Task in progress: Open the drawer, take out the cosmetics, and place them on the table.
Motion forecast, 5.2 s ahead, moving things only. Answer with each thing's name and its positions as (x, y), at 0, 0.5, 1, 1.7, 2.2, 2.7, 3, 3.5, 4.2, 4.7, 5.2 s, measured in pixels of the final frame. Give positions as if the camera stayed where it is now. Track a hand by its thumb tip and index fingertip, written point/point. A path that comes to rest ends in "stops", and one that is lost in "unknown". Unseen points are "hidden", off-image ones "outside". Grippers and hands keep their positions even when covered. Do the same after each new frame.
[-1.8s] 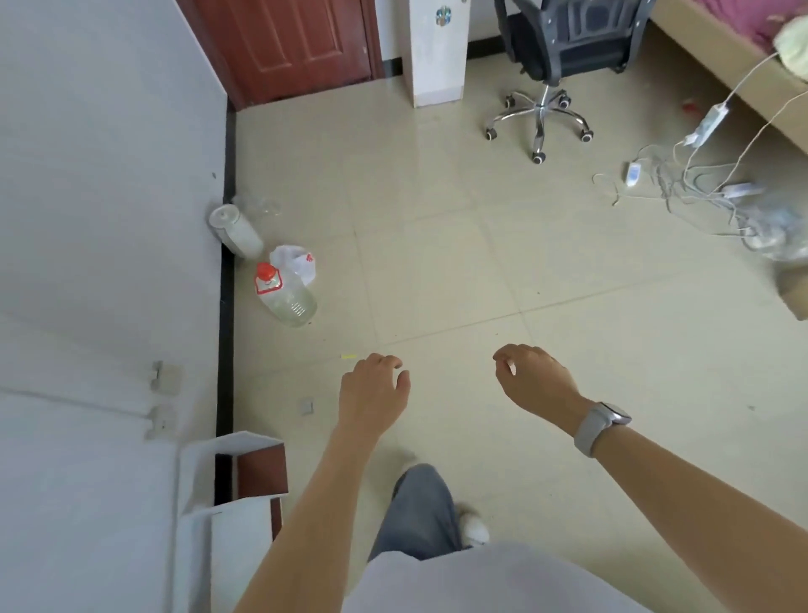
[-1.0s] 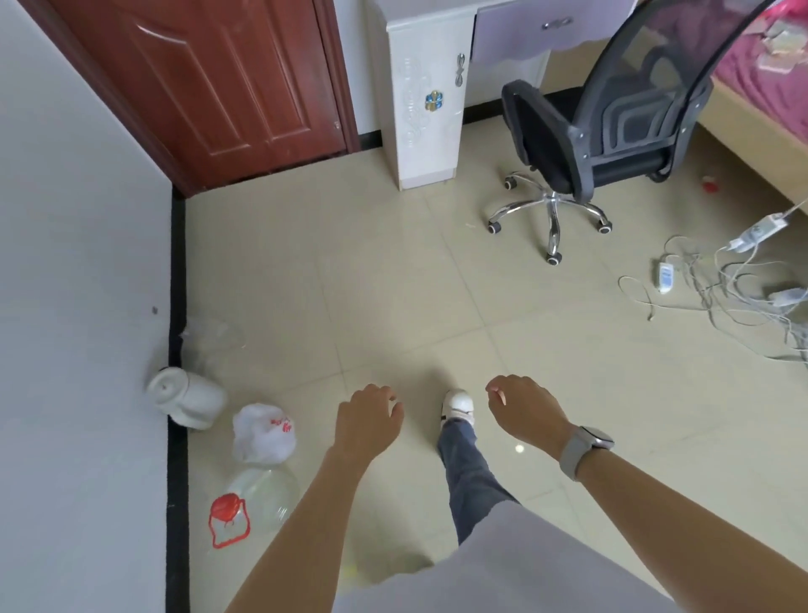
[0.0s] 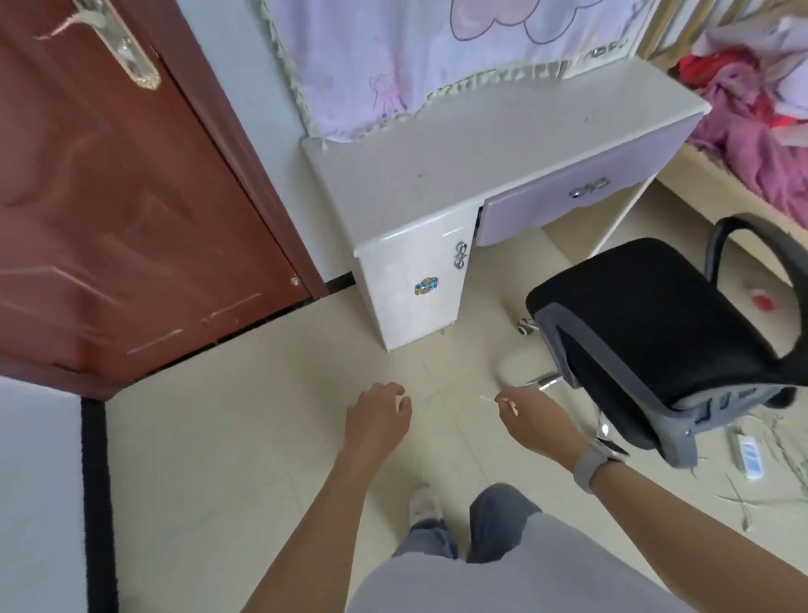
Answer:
lilac-fronted drawer: (587, 187) (587, 187) (587, 187) (583, 191) (598, 187) (602, 175) (603, 180) (606, 196) stops
brown foundation bottle with black cap: hidden hidden hidden hidden (600, 170) (600, 170) (600, 170) (600, 170) (600, 170) (590, 209) (592, 212)
slim pink lip tube: hidden hidden hidden hidden hidden hidden (559, 178) (559, 178) (577, 199) (572, 204) (566, 201)
left hand: (403, 395)/(400, 386) (490, 196)/(490, 191) (550, 160)/(557, 152) (563, 155)/(567, 149) (582, 200)/(574, 200) (574, 203)/(573, 198) (584, 203)/(582, 204) (593, 236)/(591, 226) (558, 219)/(562, 215) (556, 218)/(553, 219) (553, 213)/(550, 216)
right hand: (504, 400)/(496, 399) (542, 215)/(536, 225) (583, 187)/(584, 190) (584, 198)/(582, 197) (602, 208)/(603, 212) (608, 176)/(609, 186) (615, 182)/(614, 195) (626, 206)/(625, 211) (622, 203)/(623, 191) (595, 224)/(588, 217) (598, 219)/(591, 219)

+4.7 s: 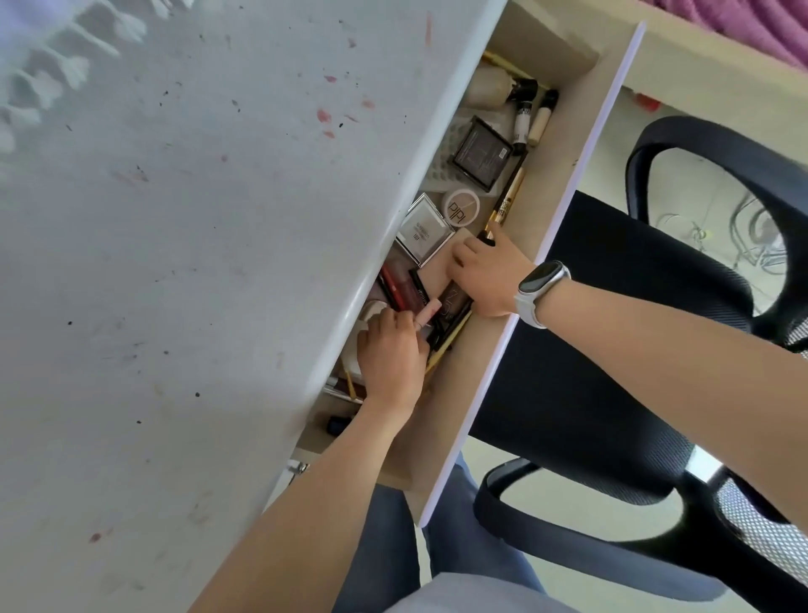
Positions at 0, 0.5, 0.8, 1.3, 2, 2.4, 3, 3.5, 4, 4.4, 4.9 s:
brown foundation bottle with black cap: (457, 291) (464, 293) (477, 293) (333, 271) (64, 186) (78, 189) stops
slim pink lip tube: (425, 315) (412, 322) (426, 320) (175, 313) (46, 217) (72, 217) stops
yellow makeup brush: (447, 344) (447, 344) (447, 344) (447, 344) (447, 344) (447, 344) (447, 344) (442, 381) (349, 313) (132, 282) (59, 242)
black pencil and peach stick bunch: (366, 413) (366, 413) (366, 413) (366, 413) (366, 413) (366, 413) (381, 393) (391, 381) (253, 365) (120, 357) (75, 273)
left hand: (412, 333)/(406, 327) (403, 338)/(400, 334) (421, 336)/(415, 328) (199, 312)/(216, 336) (69, 223)/(73, 223) (95, 259)/(84, 239) (401, 410)/(402, 380) (407, 397)/(402, 386) (256, 358)/(273, 348) (87, 328)/(119, 337) (45, 262)/(60, 270)
right hand: (473, 289)/(453, 266) (474, 279)/(459, 269) (482, 283)/(471, 267) (369, 255)/(354, 252) (103, 207)/(83, 172) (177, 228)/(148, 188) (451, 340)/(430, 331) (460, 335)/(455, 336) (405, 300)/(394, 312) (187, 285)/(199, 283) (123, 258)/(132, 246)

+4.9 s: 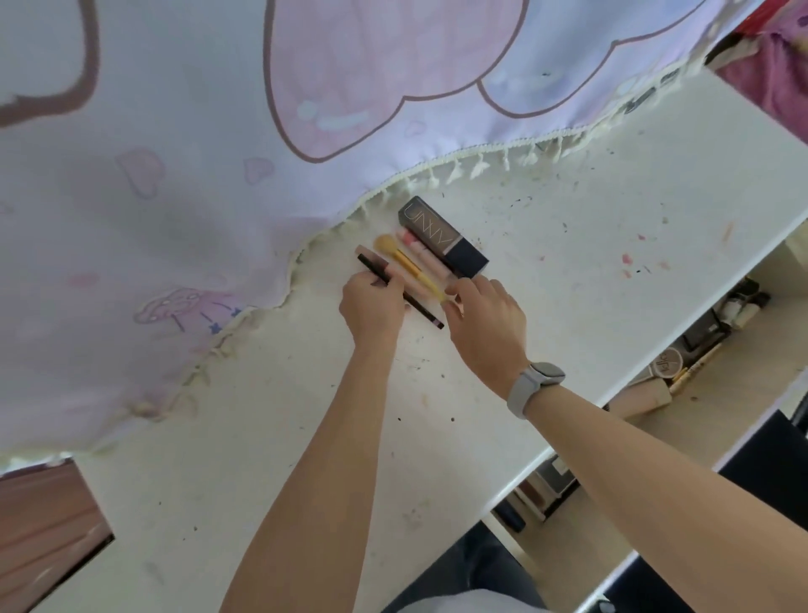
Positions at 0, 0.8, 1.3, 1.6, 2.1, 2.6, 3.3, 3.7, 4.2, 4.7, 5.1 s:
yellow makeup brush: (413, 268) (429, 274) stops
white oval bottle: (575, 441) (575, 441) (575, 441) (571, 440) (574, 448) (569, 465) (581, 341) (504, 232) (487, 226) stops
black eyeliner pen: hidden hidden (611, 410) (605, 405) (602, 400) (610, 411) (598, 311) (519, 206) (491, 204) (509, 207) (509, 207)
left hand: (395, 276)/(394, 283) (481, 360)/(477, 331) (572, 497)/(571, 448) (550, 496)/(554, 450) (558, 479)/(548, 436) (559, 481)/(540, 442) (573, 344)/(562, 322) (412, 301)/(373, 274) (403, 318)/(366, 300) (454, 382)/(441, 350) (575, 488)/(583, 472)
right hand: (450, 297)/(451, 288) (570, 395)/(553, 374) (621, 439)/(614, 438) (581, 432)/(606, 428) (596, 436)/(604, 427) (606, 437)/(607, 443) (593, 338)/(595, 323) (516, 225)/(517, 214) (527, 223)/(507, 204) (620, 349)/(602, 327) (608, 409)/(599, 390)

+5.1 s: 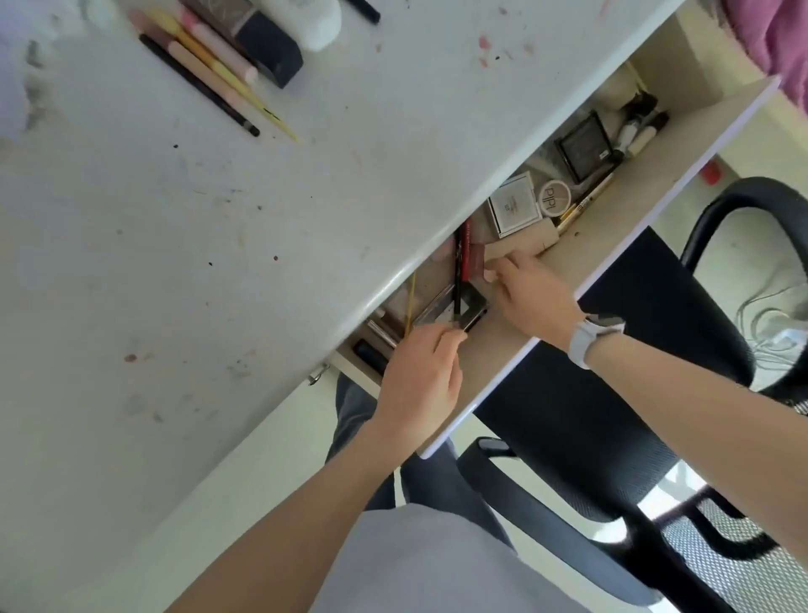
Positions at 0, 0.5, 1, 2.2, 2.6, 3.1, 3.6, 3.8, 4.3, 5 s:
red and black pencil pair: (462, 259) (511, 263) (554, 265) (204, 165) (194, 126) (208, 125) (241, 146) stops
flat grey plastic case: (452, 310) (472, 328) (479, 325) (195, 212) (193, 176) (200, 167) stops
thin black makeup brush: (471, 364) (471, 364) (471, 364) (471, 364) (471, 364) (471, 364) (471, 364) (471, 364) (461, 375) (508, 341)
white and brown cosmetic pen pair: (384, 329) (384, 329) (384, 329) (384, 329) (384, 329) (384, 329) (384, 329) (384, 329) (405, 343) (410, 344)
left hand: (447, 345)/(457, 331) (455, 353)/(449, 331) (460, 342)/(449, 311) (182, 224)/(175, 219) (195, 196)/(160, 177) (200, 191)/(168, 163) (403, 335)/(410, 311) (440, 380)/(450, 361) (432, 388)/(439, 378) (444, 383)/(442, 376)
right hand: (490, 271)/(487, 256) (494, 287)/(508, 280) (540, 276)/(532, 276) (265, 207)/(235, 152) (240, 158)/(228, 135) (261, 167)/(237, 139) (461, 311)/(446, 303) (492, 343)/(471, 326) (486, 353)/(473, 341) (540, 327)/(534, 315)

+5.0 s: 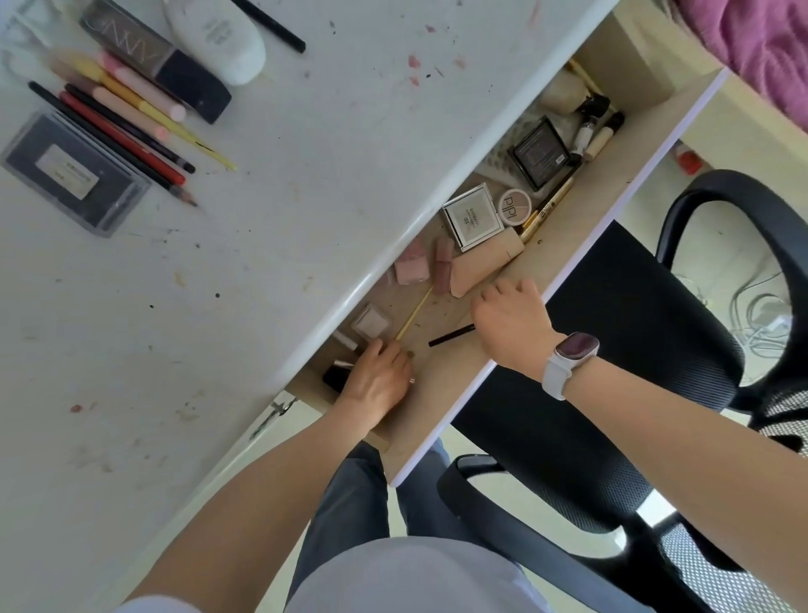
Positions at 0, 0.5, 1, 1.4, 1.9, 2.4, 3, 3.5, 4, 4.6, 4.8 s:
thin black makeup brush: (457, 334) (480, 272) (222, 283) (76, 258) (78, 234) (69, 219) stops
white and brown cosmetic pen pair: (350, 346) (444, 348) (128, 346) (49, 274) (39, 225) (49, 220) (39, 223) stops
dark navy lipstick: (336, 378) (336, 378) (336, 378) (336, 378) (336, 378) (336, 378) (336, 378) (363, 398) (386, 416) (135, 353) (51, 328)
thin gold-handled brush: (414, 313) (414, 313) (414, 313) (414, 313) (414, 313) (414, 313) (420, 322) (425, 329) (423, 319) (247, 252) (123, 292)
left hand: (398, 384)/(397, 376) (442, 352)/(447, 351) (124, 327)/(95, 314) (28, 268)/(17, 251) (81, 265)/(20, 203) (125, 282)/(63, 207) (258, 368)/(256, 340) (369, 386)/(373, 383) (374, 398)/(377, 387) (107, 327)/(97, 323) (30, 318)/(12, 314)
right hand: (489, 316)/(483, 303) (507, 282)/(501, 281) (253, 296)/(251, 293) (100, 266)/(118, 262) (166, 313)/(130, 279) (182, 302)/(139, 259) (363, 320)/(346, 305) (430, 331)/(433, 334) (421, 327)/(424, 336) (268, 291)/(236, 248) (141, 309)/(117, 281)

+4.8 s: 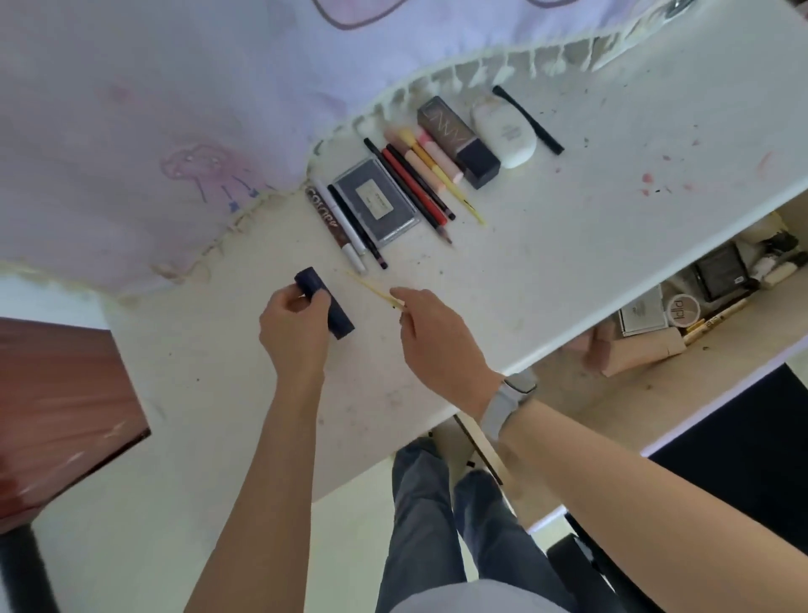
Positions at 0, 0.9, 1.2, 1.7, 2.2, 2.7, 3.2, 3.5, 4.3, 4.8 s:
dark navy lipstick: (324, 302) (323, 261) stops
thin gold-handled brush: (376, 291) (358, 276) stops
peach cosmetic tube: (643, 350) (643, 350) (643, 350) (620, 363) (634, 369) (715, 318) (637, 150) (623, 117) (613, 113) (613, 113)
dusty pink lip gloss bottle: (602, 345) (602, 345) (602, 345) (593, 338) (584, 332) (657, 333) (586, 107) (590, 116) stops
left hand: (324, 291)/(313, 285) (420, 302)/(409, 270) (609, 397)/(620, 379) (607, 350)/(593, 328) (595, 380)/(587, 363) (675, 340)/(661, 336) (601, 110)/(579, 57) (600, 103)/(580, 74) (685, 268)/(687, 246) (581, 368)/(586, 335)
right hand: (407, 308)/(392, 283) (561, 343)/(544, 331) (656, 374)/(642, 347) (635, 355)/(630, 334) (651, 352)/(637, 337) (715, 304)/(710, 303) (666, 110)/(661, 111) (632, 142)/(652, 113) (748, 279)/(744, 265) (630, 315)/(646, 285)

